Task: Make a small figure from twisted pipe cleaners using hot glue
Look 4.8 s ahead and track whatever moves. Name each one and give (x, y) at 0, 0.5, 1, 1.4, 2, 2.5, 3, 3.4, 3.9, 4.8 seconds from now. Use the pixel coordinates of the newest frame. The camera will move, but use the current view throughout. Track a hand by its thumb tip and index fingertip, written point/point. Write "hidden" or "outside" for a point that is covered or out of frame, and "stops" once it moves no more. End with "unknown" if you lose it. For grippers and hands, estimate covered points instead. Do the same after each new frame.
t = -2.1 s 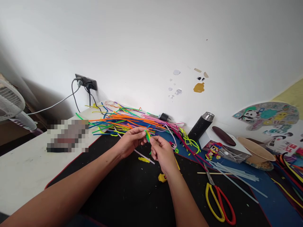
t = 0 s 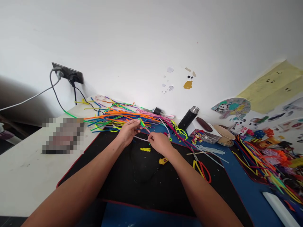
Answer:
green and yellow pipe cleaner figure: (143, 124) (143, 124) (144, 126) (146, 127) (149, 131) (150, 133) (151, 133) (147, 128) (146, 128) (160, 160)
short twisted yellow pipe cleaner piece: (145, 149) (145, 149) (144, 152) (149, 135) (149, 130) (149, 132) (151, 132) (149, 135) (143, 152) hidden
left hand: (142, 120)/(140, 122) (142, 121)/(140, 123) (144, 122)/(141, 124) (146, 125)/(144, 126) (150, 129)/(149, 128) (151, 131)/(149, 130) (151, 131)/(150, 130) (148, 126)/(147, 126) (147, 126)/(146, 125) (165, 160)/(165, 157)
right hand: (150, 138)/(149, 140) (149, 148)/(147, 147) (147, 152)/(147, 153) (151, 138)/(151, 141) (151, 132)/(151, 134) (152, 134)/(151, 136) (153, 133)/(153, 136) (151, 137)/(151, 140) (148, 153)/(147, 154) (169, 158)/(163, 163)

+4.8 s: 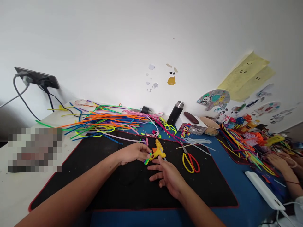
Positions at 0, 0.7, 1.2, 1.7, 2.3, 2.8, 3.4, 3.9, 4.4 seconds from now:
green and yellow pipe cleaner figure: (148, 159) (154, 165) (136, 128) (133, 128) (134, 129) (134, 129) (133, 126) stops
yellow hot glue gun: (159, 151) (164, 153) (160, 132) (149, 125) (154, 124) (154, 125) (156, 124) (150, 127) (148, 128)
left hand: (152, 158)/(153, 155) (158, 164)/(159, 163) (137, 126)/(135, 126) (133, 126)/(130, 127) (134, 128)/(131, 127) (135, 128)/(132, 128) (132, 125)/(129, 124) (133, 125)/(129, 123) (134, 126)/(131, 124)
right hand: (157, 155)/(152, 161) (162, 151)/(155, 160) (157, 134)/(150, 139) (150, 124)/(144, 127) (155, 125)/(149, 129) (155, 126)/(149, 130) (155, 125)/(149, 130) (149, 128)/(147, 139) (147, 129)/(147, 141)

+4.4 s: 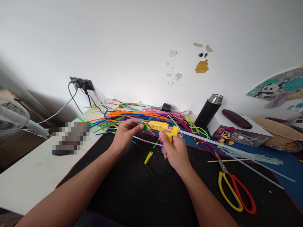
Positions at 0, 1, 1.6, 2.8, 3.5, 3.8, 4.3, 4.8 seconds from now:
green and yellow pipe cleaner figure: (146, 126) (145, 127) (144, 125) (142, 123) (141, 122) (140, 122) (142, 124) (144, 125)
left hand: (146, 125)/(143, 123) (145, 125)/(143, 122) (144, 125)/(142, 121) (141, 123)/(140, 119) (140, 122)/(139, 118) (140, 122)/(139, 117) (142, 123)/(140, 119) (142, 124)/(141, 120)
right hand: (160, 131)/(162, 146) (160, 132)/(163, 147) (160, 132)/(165, 148) (161, 131)/(166, 147) stops

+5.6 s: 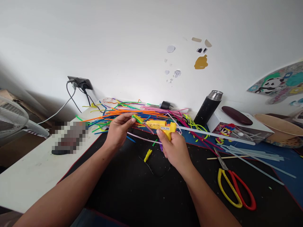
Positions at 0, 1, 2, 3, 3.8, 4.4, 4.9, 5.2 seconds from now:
green and yellow pipe cleaner figure: (137, 119) (136, 117) (136, 121) (140, 123) (140, 124) (148, 132) (150, 134) (150, 135)
short twisted yellow pipe cleaner piece: (148, 156) (148, 156) (148, 156) (148, 156) (145, 141) (154, 132) (152, 133) (151, 133)
yellow hot glue gun: (163, 127) (163, 126) (180, 159) stops
left hand: (137, 119)/(135, 115) (135, 117)/(132, 113) (135, 119)/(136, 117) (139, 123)/(140, 121) (138, 122)/(140, 120) (147, 130)/(149, 126) (150, 132)/(151, 129) (150, 133)/(151, 129)
right hand: (158, 129)/(165, 146) (159, 128)/(165, 145) (185, 152)/(174, 161) (148, 158)/(151, 164) (143, 138)/(147, 144) (154, 132)/(156, 136) (153, 134)/(155, 138) (152, 135)/(154, 139)

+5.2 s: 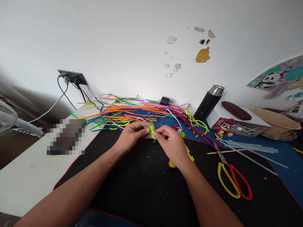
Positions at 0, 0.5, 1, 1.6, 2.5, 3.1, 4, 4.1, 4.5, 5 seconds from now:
right hand: (153, 132)/(155, 136) (152, 132)/(155, 136) (151, 134)/(155, 136) (152, 132)/(152, 129) (155, 133)/(154, 135) (156, 133)/(154, 130) (155, 133)/(153, 125) stops

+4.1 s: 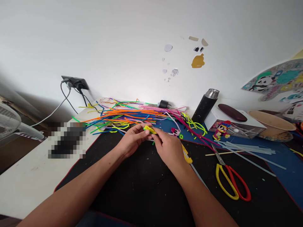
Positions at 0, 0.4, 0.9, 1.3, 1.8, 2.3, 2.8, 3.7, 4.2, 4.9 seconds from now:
green and yellow pipe cleaner figure: (149, 130) (147, 130) (147, 130) (145, 129) (148, 131) (143, 126) (147, 129) (145, 135) (147, 136) (148, 134)
short twisted yellow pipe cleaner piece: (150, 129) (147, 130) (147, 130) (145, 129) (148, 131) (143, 126) (146, 130) (145, 134) stops
left hand: (150, 131)/(151, 127) (150, 130)/(148, 128) (150, 131)/(148, 124) (149, 129)/(145, 121) (151, 132)/(149, 122) (146, 127)/(142, 117) (150, 133)/(149, 121) (145, 134)/(145, 131) (145, 133)/(144, 133) (150, 139)/(151, 131)
right hand: (154, 135)/(152, 128) (150, 139)/(150, 127) (149, 139)/(150, 127) (149, 137)/(148, 132) (145, 144)/(148, 128) (148, 137)/(148, 133) (150, 134)/(149, 136) (149, 135)/(152, 142) (149, 134)/(152, 142) (150, 132)/(154, 140)

